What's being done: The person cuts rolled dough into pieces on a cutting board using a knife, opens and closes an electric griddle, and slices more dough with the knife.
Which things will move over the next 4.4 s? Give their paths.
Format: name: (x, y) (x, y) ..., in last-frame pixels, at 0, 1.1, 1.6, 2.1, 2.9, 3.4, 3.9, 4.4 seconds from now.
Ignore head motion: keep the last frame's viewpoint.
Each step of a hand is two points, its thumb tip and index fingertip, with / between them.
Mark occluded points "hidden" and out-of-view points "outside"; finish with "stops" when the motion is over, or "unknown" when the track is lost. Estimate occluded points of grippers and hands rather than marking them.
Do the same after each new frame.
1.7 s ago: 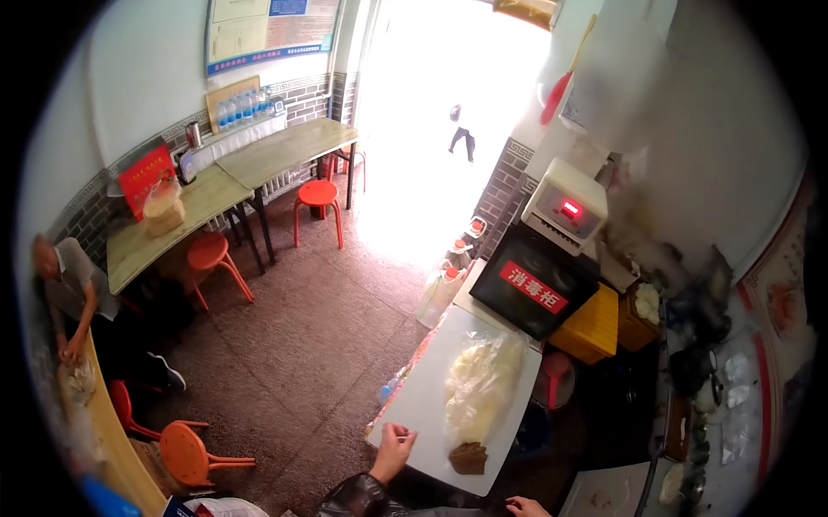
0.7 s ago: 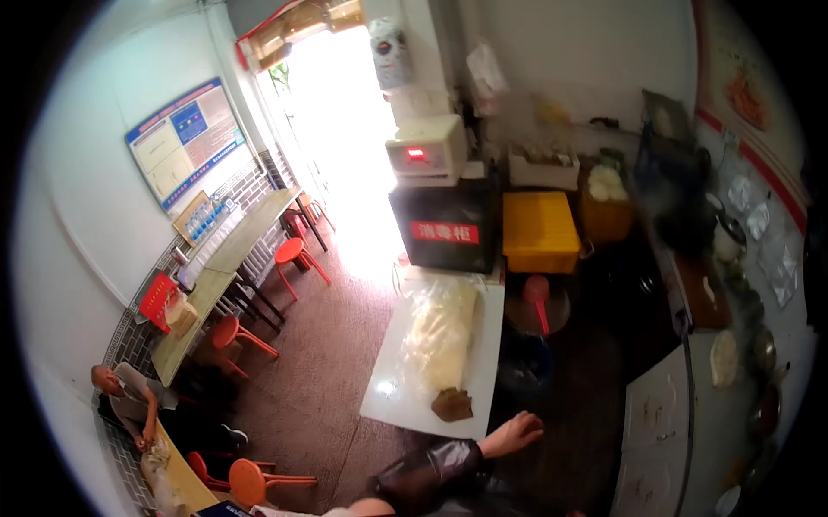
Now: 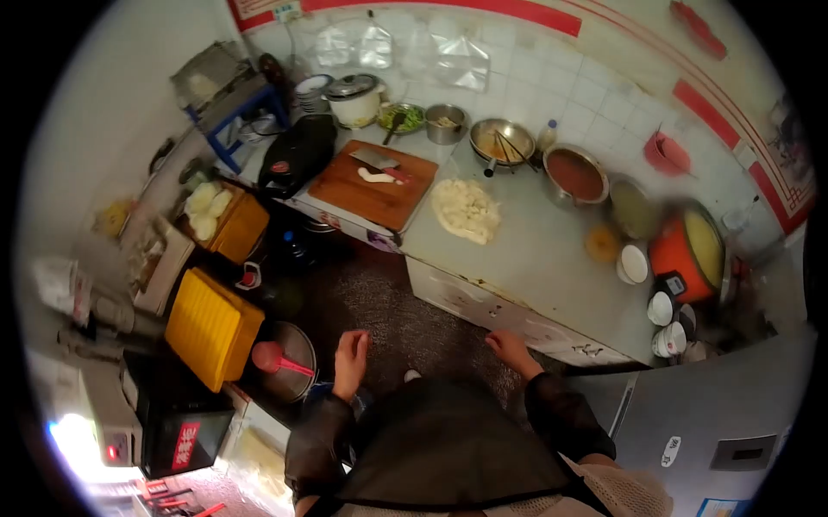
cleaver with red handle: (375, 159) (366, 123) (381, 127) (378, 128) (379, 128) (376, 129) (372, 128) (369, 123)
short dough roll: (376, 177) (362, 136) (365, 138) (368, 139) (366, 138) stops
left hand: (364, 336)/(365, 332) (374, 179)/(376, 173) (383, 175)/(386, 169) (385, 175)/(386, 171) (384, 175)/(385, 171) (381, 173)/(383, 169) stops
right hand: (487, 339)/(489, 338) (387, 167)/(392, 159) (395, 182)/(400, 181) (392, 180)/(396, 179) (396, 180)/(398, 178) (392, 177)/(395, 179) (388, 177)/(392, 175) (385, 170)/(388, 171)

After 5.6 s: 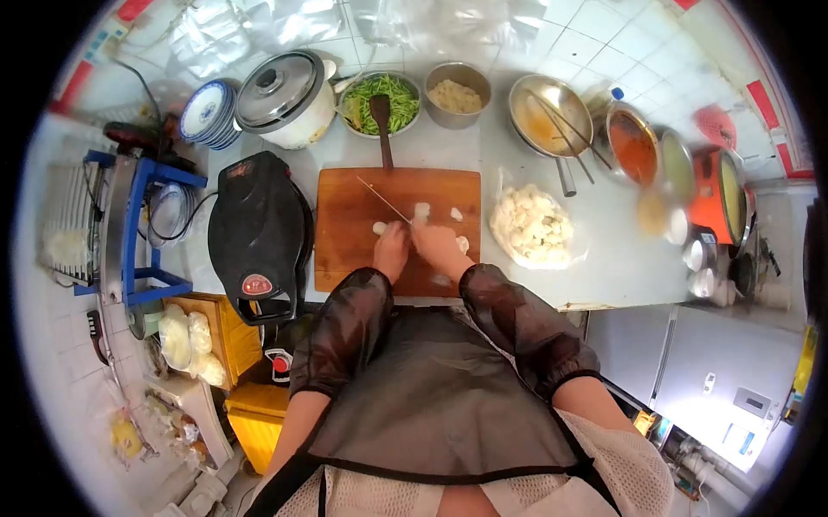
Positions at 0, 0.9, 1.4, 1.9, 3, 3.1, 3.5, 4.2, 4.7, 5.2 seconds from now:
cleaver with red handle: (386, 202) (397, 214) (391, 212) (379, 203) (423, 210) (416, 216) (395, 209) (394, 215) (393, 213) (396, 225)
short dough roll: (386, 230) (386, 230) (384, 232) (382, 231) (416, 234) (414, 234) (411, 235) stops
right hand: (418, 235)/(421, 231) (425, 239)/(427, 233) (418, 243)/(423, 239) (406, 236)/(412, 234) (449, 237)/(453, 230) (446, 246)/(450, 240) (427, 240)/(432, 236) (425, 245)/(426, 235) (423, 243)/(426, 236) (432, 248)/(434, 244)

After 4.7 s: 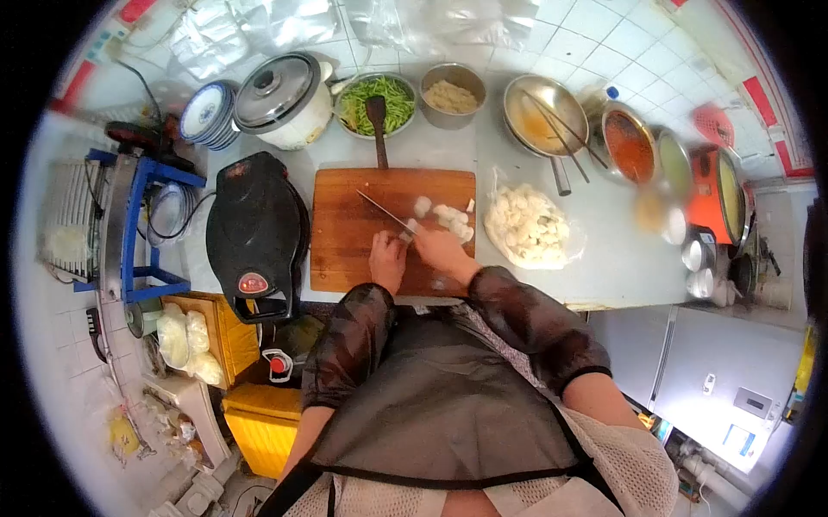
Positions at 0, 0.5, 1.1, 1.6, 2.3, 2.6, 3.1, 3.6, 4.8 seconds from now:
cleaver with red handle: (387, 212) (391, 224) (371, 219) (377, 222) (367, 230) (392, 242) (376, 241) (365, 229) (383, 249)
short dough roll: (402, 238) (403, 239) (394, 245) (394, 245) (391, 245) (396, 249) (391, 251) (386, 247) (383, 263)
left hand: (404, 246)/(403, 244) (402, 248)/(400, 245) (400, 251)/(397, 248) (398, 253)/(396, 250) (396, 257)/(396, 253) (396, 260)/(395, 256) (395, 260)/(393, 257) (391, 260)/(391, 256) (384, 268)/(383, 263)
right hand: (417, 242)/(420, 235) (426, 247)/(428, 243) (405, 244)/(408, 238) (408, 246)/(412, 240) (407, 253)/(407, 247) (425, 260)/(428, 257) (411, 259)/(415, 253) (400, 255)/(403, 250) (410, 269)/(414, 264)

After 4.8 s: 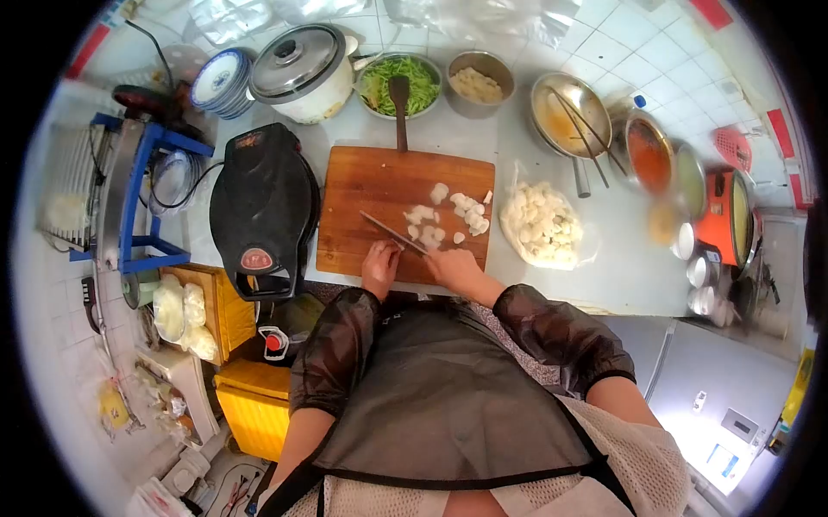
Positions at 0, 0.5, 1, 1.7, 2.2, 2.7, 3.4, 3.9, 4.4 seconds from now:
cleaver with red handle: (395, 234) (455, 221) (492, 234) (577, 251) (606, 259) (567, 237) (442, 175) stops
handful of cut dough pieces: (446, 218) (460, 223) (483, 215) (608, 231) hidden hidden hidden hidden hidden
left hand: (395, 254)/(395, 248) (415, 248)/(405, 230) (469, 227)/(458, 193) (575, 235)/(572, 213) (573, 235)/(578, 212) (502, 205)/(505, 189) (537, 210)/(535, 204) (514, 228)/(519, 224) (505, 228)/(515, 211)
right hand: (422, 257)/(426, 252) (477, 256)/(479, 254) (494, 264)/(491, 272) (570, 274)/(566, 285) (598, 287)/(596, 294) (566, 280)/(571, 266) (559, 249)/(559, 245) (562, 262)/(562, 255) (579, 259)/(581, 250)

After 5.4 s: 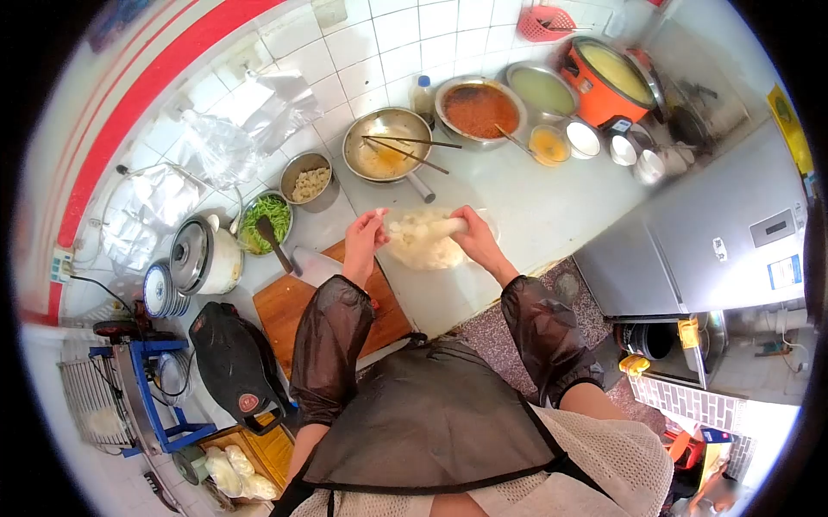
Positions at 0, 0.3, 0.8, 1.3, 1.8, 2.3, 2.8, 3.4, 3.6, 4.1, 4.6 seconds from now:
cleaver with red handle: (317, 268) (317, 268) (317, 268) (317, 268) (317, 268) (317, 268) (316, 272) (335, 277) (343, 300) (335, 292) (334, 292)
long dough roll: (433, 229) (440, 215) (430, 195) (373, 295) (330, 323) (354, 296) (323, 323) (317, 345) stops
left hand: (377, 218)/(384, 213) (368, 237)/(364, 226) (407, 236)/(407, 216) (343, 307)/(344, 304) (313, 294)/(314, 288) (392, 260)/(383, 235) (323, 340)/(319, 318) (342, 309)/(336, 301) stops
right hand: (453, 233)/(453, 220) (452, 221)/(450, 205) (460, 201)/(461, 188) (399, 288)/(399, 280) (352, 303)/(347, 288) (430, 247)/(428, 239) (353, 290)/(347, 281) (364, 296)/(366, 281) (380, 316)/(382, 308) (366, 304)/(372, 299) (365, 304)/(368, 297)

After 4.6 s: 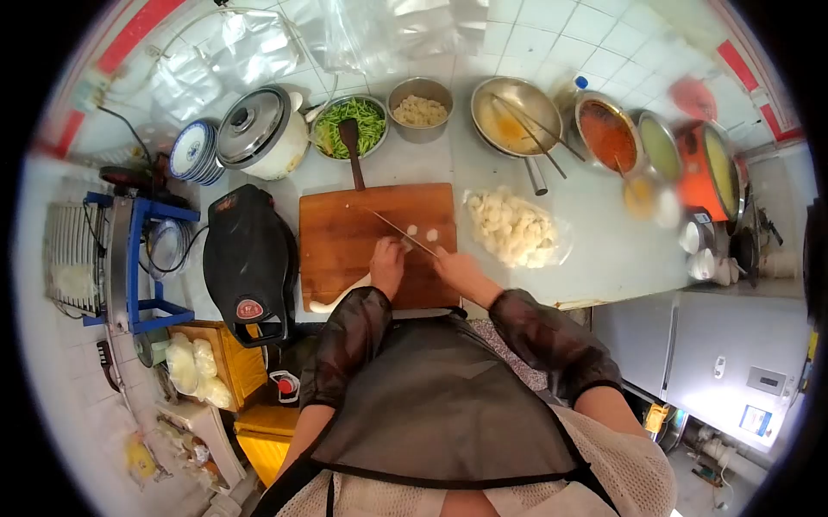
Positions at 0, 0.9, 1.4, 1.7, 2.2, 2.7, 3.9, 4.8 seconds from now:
cleaver with red handle: (404, 234) (380, 227) (378, 231) (388, 239) (422, 222) (389, 217) (412, 237) (398, 235)
long dough roll: (358, 283) (355, 286) (354, 287) (354, 289) (370, 269) (371, 274) (370, 275) (366, 280)
right hand: (434, 262)/(440, 257) (417, 256)/(423, 253) (413, 254)/(418, 250) (420, 265)/(426, 260) (446, 250)/(453, 249) (426, 245)/(432, 242) (445, 259)/(450, 254) (432, 256)/(437, 251)

